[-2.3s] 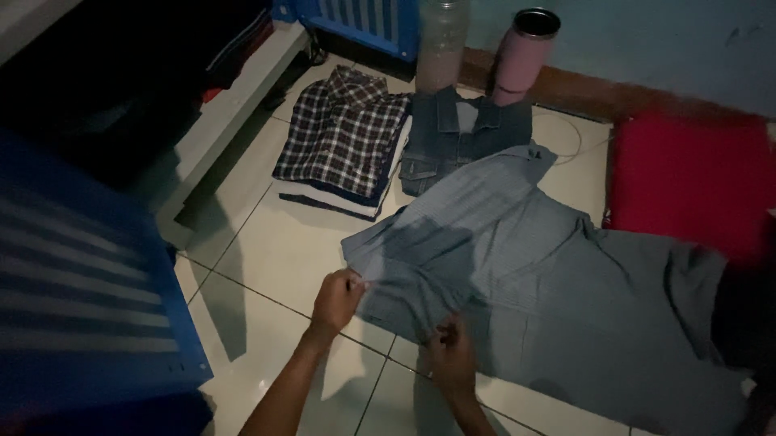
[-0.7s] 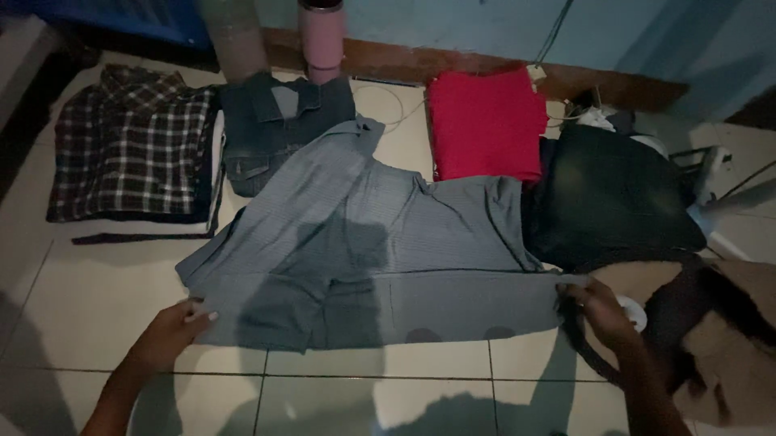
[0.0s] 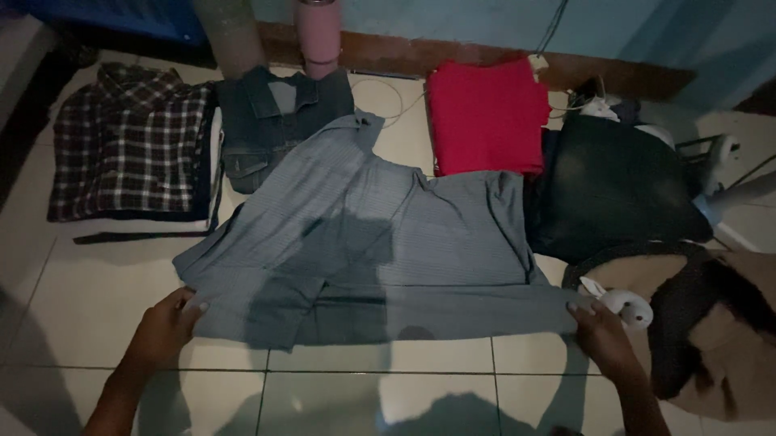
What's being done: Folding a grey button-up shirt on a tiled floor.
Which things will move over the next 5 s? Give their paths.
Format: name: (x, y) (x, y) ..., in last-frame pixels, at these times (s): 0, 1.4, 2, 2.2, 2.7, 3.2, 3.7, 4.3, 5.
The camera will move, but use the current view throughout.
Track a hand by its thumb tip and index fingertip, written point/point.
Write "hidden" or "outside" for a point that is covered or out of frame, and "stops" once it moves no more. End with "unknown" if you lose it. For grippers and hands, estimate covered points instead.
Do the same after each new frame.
grey button-up shirt: (367, 252) (368, 252) (371, 262) (364, 270) (341, 295) (325, 293) (330, 287) (349, 290) (341, 292)
left hand: (205, 306)/(198, 310) (397, 296)/(389, 298) (297, 280)/(287, 253) (265, 303)/(242, 275) (208, 350)/(169, 326) (382, 317)/(375, 312) (513, 382)/(507, 338) (524, 394)/(519, 344) (537, 410)/(532, 357)
right hand: (577, 326)/(569, 308) (572, 317)/(571, 324) (539, 317)/(546, 321) (461, 320)/(473, 294) (488, 322)/(507, 293) (527, 320)/(533, 328) (518, 331)/(534, 349) (550, 328)/(555, 344) (548, 373)/(552, 362)

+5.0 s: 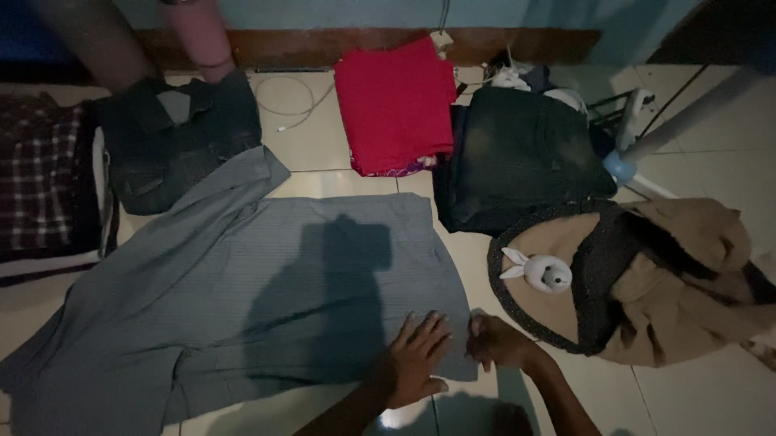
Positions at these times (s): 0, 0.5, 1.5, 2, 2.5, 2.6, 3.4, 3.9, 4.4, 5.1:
grey button-up shirt: (249, 300) (248, 300) (251, 296) (264, 287) (266, 294) (266, 292) (280, 274) (278, 307) (278, 315) (264, 309)
left hand: (450, 388)/(448, 336) (428, 323)/(421, 281) (357, 235)/(346, 205) (264, 203)/(284, 177) (240, 168)/(249, 151) (226, 156)/(230, 138) (146, 160)/(135, 147) (107, 256)/(118, 235) (96, 328)/(114, 312) (62, 281)/(57, 277)
right hand: (470, 349)/(475, 337) (477, 299)/(481, 301) (442, 230)/(444, 227) (404, 195)/(394, 173) (458, 198)/(452, 183) (455, 197)/(449, 182) (479, 214)/(479, 205) (476, 243)/(480, 236) (446, 268)/(449, 253) (409, 257)/(426, 229)

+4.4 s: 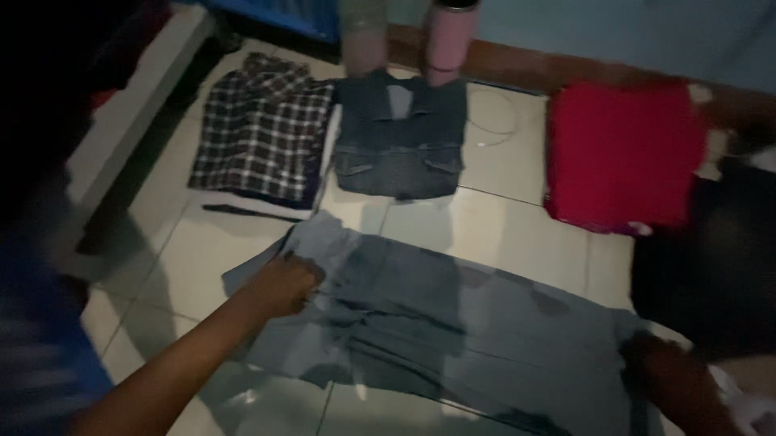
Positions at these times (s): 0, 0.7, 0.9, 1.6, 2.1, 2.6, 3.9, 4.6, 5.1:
grey button-up shirt: (439, 335) (433, 327) (435, 331) (421, 324) (412, 345) (416, 329) (406, 324) stops
left hand: (302, 289)/(314, 279) (289, 238)/(284, 232) (268, 228)/(268, 225) (271, 278)/(266, 265) (259, 347)/(244, 320) (263, 252)/(264, 250) (281, 312)/(284, 278) (273, 311)/(286, 292) (271, 280)/(277, 284)
right hand: (625, 358)/(633, 342) (589, 330)/(623, 308) (579, 328)/(596, 305) (407, 326)/(414, 289) (360, 365)/(359, 321) (300, 291)/(300, 268) (312, 277)/(316, 280) (312, 343)/(325, 299) (321, 319)/(328, 291)

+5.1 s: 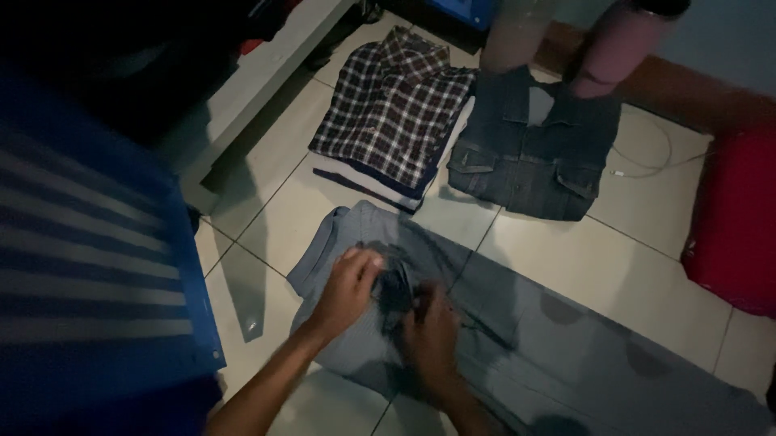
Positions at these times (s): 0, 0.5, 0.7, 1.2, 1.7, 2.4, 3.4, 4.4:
left hand: (379, 263)/(381, 267) (377, 250)/(366, 270) (375, 248)/(368, 268) (387, 236)/(389, 239) (374, 232)/(387, 226) (378, 247)/(377, 210) (362, 241)/(353, 211) (335, 292)/(331, 269)
right hand: (411, 313)/(422, 286) (447, 283)/(436, 282) (453, 256)/(445, 261) (451, 281)/(459, 262) (461, 266)/(464, 249) (452, 276)/(466, 252) (405, 297)/(423, 260) (403, 334)/(422, 311)

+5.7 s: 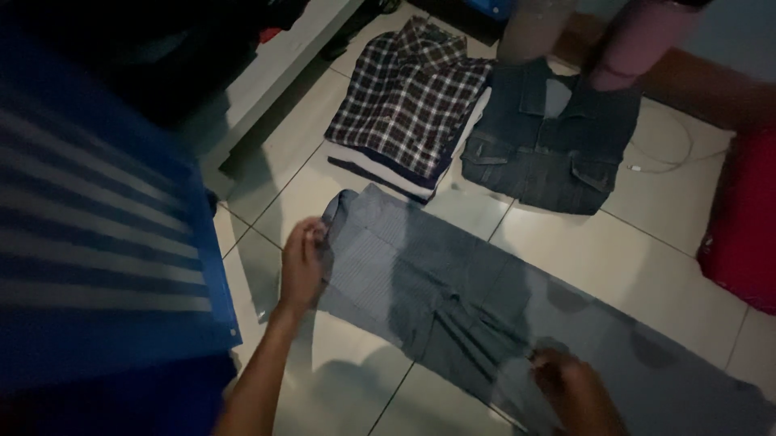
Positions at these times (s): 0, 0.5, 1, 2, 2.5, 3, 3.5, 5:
grey button-up shirt: (515, 329) (522, 325) (510, 328) (524, 335) (515, 325) (515, 325) (515, 325) (547, 358)
left hand: (312, 233)/(324, 222) (333, 234)/(344, 220) (390, 277)/(394, 245) (441, 282)/(443, 235) (415, 255)/(411, 219) (308, 197)/(305, 176) (430, 243)/(432, 220) (742, 391)/(732, 372)

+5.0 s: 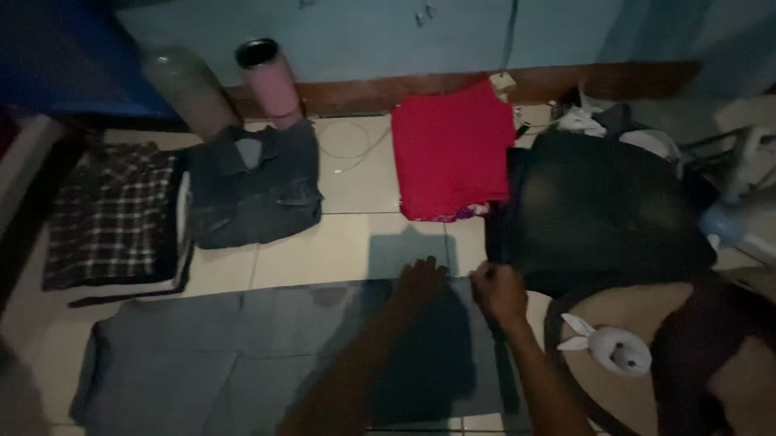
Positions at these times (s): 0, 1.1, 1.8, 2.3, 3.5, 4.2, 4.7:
grey button-up shirt: (291, 357) (298, 355) (287, 355) (266, 359) (272, 351) (331, 346) (385, 317)
left hand: (438, 289)/(434, 280) (491, 277)/(491, 268) (466, 275)/(466, 273) (405, 281)/(406, 270) (450, 273)/(456, 263) (486, 239)/(483, 237) (494, 163)/(492, 171)
right hand: (476, 274)/(479, 283) (499, 375)/(519, 377) (488, 367)/(488, 354) (428, 413)/(431, 393) (452, 384)/(464, 374) (521, 364)/(519, 371) (567, 312)/(565, 304)

